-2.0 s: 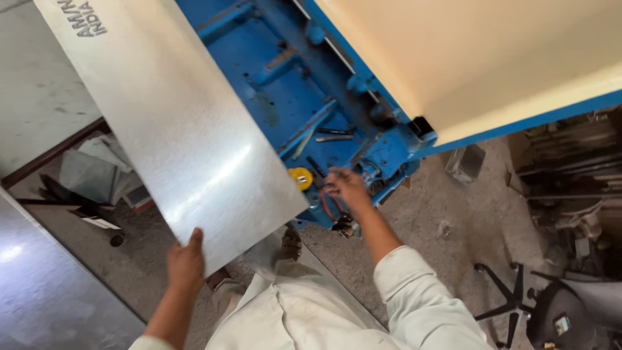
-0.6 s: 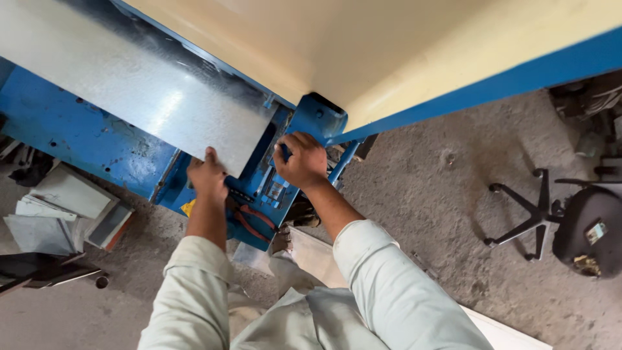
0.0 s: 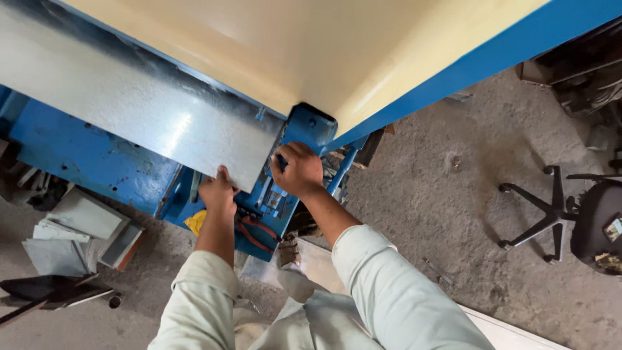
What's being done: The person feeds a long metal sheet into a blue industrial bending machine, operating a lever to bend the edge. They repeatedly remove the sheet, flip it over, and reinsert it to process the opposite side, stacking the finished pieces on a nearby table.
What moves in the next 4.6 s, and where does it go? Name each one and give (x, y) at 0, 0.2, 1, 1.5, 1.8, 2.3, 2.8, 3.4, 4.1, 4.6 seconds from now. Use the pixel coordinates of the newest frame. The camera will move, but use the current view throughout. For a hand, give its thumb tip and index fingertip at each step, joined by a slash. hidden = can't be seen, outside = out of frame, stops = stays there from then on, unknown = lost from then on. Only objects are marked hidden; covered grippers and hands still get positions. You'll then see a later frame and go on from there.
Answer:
long galvanized metal sheet: (121, 95) (124, 95) (109, 92) (101, 94) (102, 98) (93, 97) (86, 96) (108, 100) stops
left hand: (222, 165)/(225, 167) (213, 164)/(216, 165) (211, 168)/(217, 169) (213, 169)/(221, 176) (217, 168)/(224, 178) (219, 167)/(222, 181) stops

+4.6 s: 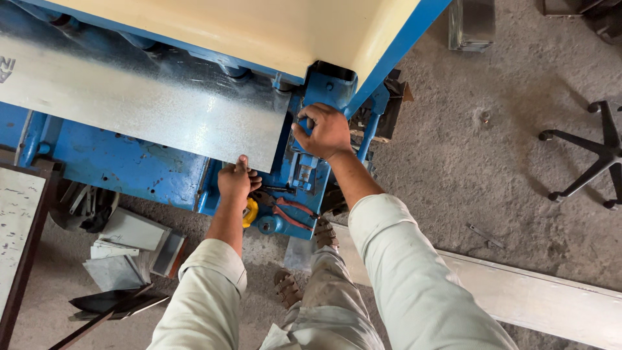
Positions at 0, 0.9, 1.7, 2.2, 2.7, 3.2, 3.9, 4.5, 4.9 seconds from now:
long galvanized metal sheet: (134, 100) (130, 97) (133, 96) (142, 96) (144, 89) (140, 99) (143, 110) (156, 112) (142, 110)
left hand: (243, 155)/(250, 169) (258, 156)/(257, 157) (258, 163)/(263, 165) (261, 159)/(268, 163) (264, 155)/(268, 158) (264, 159)/(267, 162) (271, 155)/(276, 157) (273, 158)/(278, 159) (271, 163)/(275, 162)
right hand: (296, 127)/(302, 120) (294, 122)/(302, 117) (293, 125)/(301, 121) (293, 127)/(301, 121) (294, 128)/(301, 125) (293, 126)/(301, 124) (295, 129)/(299, 127) (294, 133)/(299, 130) (291, 136)/(297, 134)

